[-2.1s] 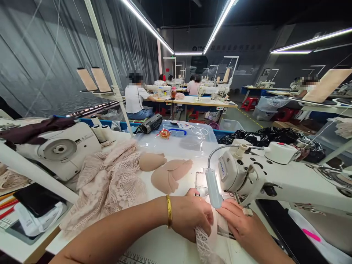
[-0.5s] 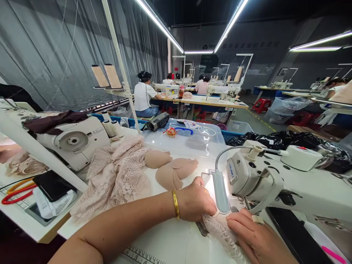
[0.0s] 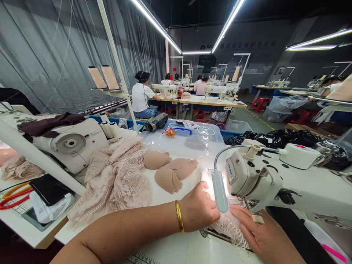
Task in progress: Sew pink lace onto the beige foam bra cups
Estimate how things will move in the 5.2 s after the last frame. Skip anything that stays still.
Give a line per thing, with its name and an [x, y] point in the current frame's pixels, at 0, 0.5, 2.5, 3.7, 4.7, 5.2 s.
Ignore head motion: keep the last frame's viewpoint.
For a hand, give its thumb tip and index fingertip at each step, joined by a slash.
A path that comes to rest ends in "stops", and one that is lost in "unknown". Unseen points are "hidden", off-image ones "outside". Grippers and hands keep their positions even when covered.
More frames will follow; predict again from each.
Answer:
beige foam cup with pink lace: [225, 224] [226, 219] [222, 217] [215, 204] [208, 178] [208, 178]
left hand: [210, 207]/[209, 214] [214, 217]/[212, 216] [205, 209]/[207, 212] [215, 227]/[209, 226] [208, 206]/[206, 207] [148, 236]/[148, 215]
right hand: [241, 220]/[231, 209] [242, 216]/[240, 220] [235, 218]/[225, 201] [239, 230]/[231, 233] [233, 220]/[225, 210] unknown

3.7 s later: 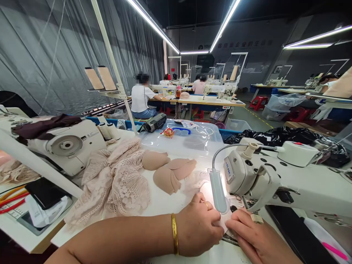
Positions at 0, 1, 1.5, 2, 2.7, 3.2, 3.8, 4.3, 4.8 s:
beige foam cup with pink lace: [215, 204] [207, 178] stops
pink lace piece: hidden hidden [122, 210] outside [185, 258] [183, 255] outside outside [195, 202]
beige foam bra cup: [165, 180] [165, 180] [165, 180] [165, 180] [165, 180] [170, 181] outside outside [204, 214]
left hand: [214, 227]/[209, 226] [207, 205]/[205, 207] [146, 238]/[146, 217] [154, 252]/[166, 233] [179, 233]/[167, 231] [165, 187]/[166, 188] outside/[190, 257] [193, 255]/[200, 236] [200, 225]/[202, 225]
right hand: [239, 230]/[230, 232] [232, 219]/[224, 210] unknown

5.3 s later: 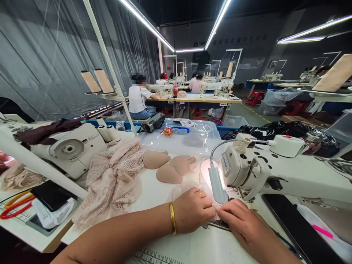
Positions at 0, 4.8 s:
pink lace piece: [195, 192] [219, 260]
beige foam bra cup: [212, 205] outside
left hand: [207, 213]/[205, 214] outside

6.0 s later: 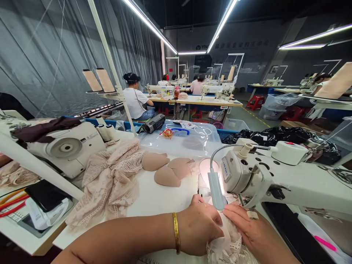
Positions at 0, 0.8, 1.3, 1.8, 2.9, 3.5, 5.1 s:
pink lace piece: [227, 246] [221, 236] [222, 230] [220, 223] [226, 219] [220, 219] [222, 217]
beige foam bra cup: [221, 224] [218, 223] [219, 220] [216, 218] [211, 221] [213, 212] [212, 209]
left hand: [208, 243]/[205, 242] [202, 219]/[201, 218] [201, 211]/[202, 212] [203, 211]/[202, 211] [199, 218]/[202, 216] [198, 203]/[203, 209] [203, 206]/[206, 206]
right hand: [239, 221]/[221, 211] [237, 224]/[227, 228] [239, 221]/[226, 210] unknown

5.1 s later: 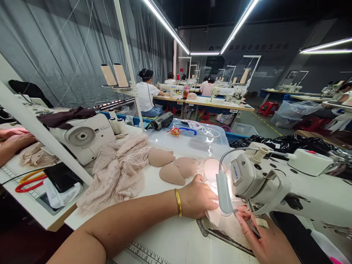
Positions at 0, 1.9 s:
pink lace piece: [225, 220] [212, 186]
beige foam bra cup: [216, 210] [212, 188]
metal thread snips: [249, 223] [232, 215]
left hand: [207, 207]/[209, 207] [216, 167]/[212, 160]
right hand: [241, 220]/[241, 215] [230, 222]/[224, 212]

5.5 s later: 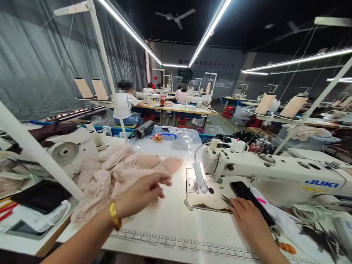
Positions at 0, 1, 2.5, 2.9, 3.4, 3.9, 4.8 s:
metal thread snips: [228, 201] [198, 220] [217, 212] [226, 202] stops
pink lace piece: hidden [169, 212] [178, 203] [177, 221] [177, 226] [172, 234] [180, 201]
left hand: [170, 186]/[162, 167] [193, 238]/[193, 190] [148, 178]/[155, 166] [177, 226]/[176, 224] [187, 206]/[176, 203] [180, 224]/[166, 213] [156, 165]/[161, 161]
right hand: [233, 206]/[231, 203] [196, 224]/[198, 220] [225, 223]/[224, 208] [190, 224]/[185, 212] [196, 212]/[191, 207] [194, 211]/[194, 214] [197, 193]/[194, 199]

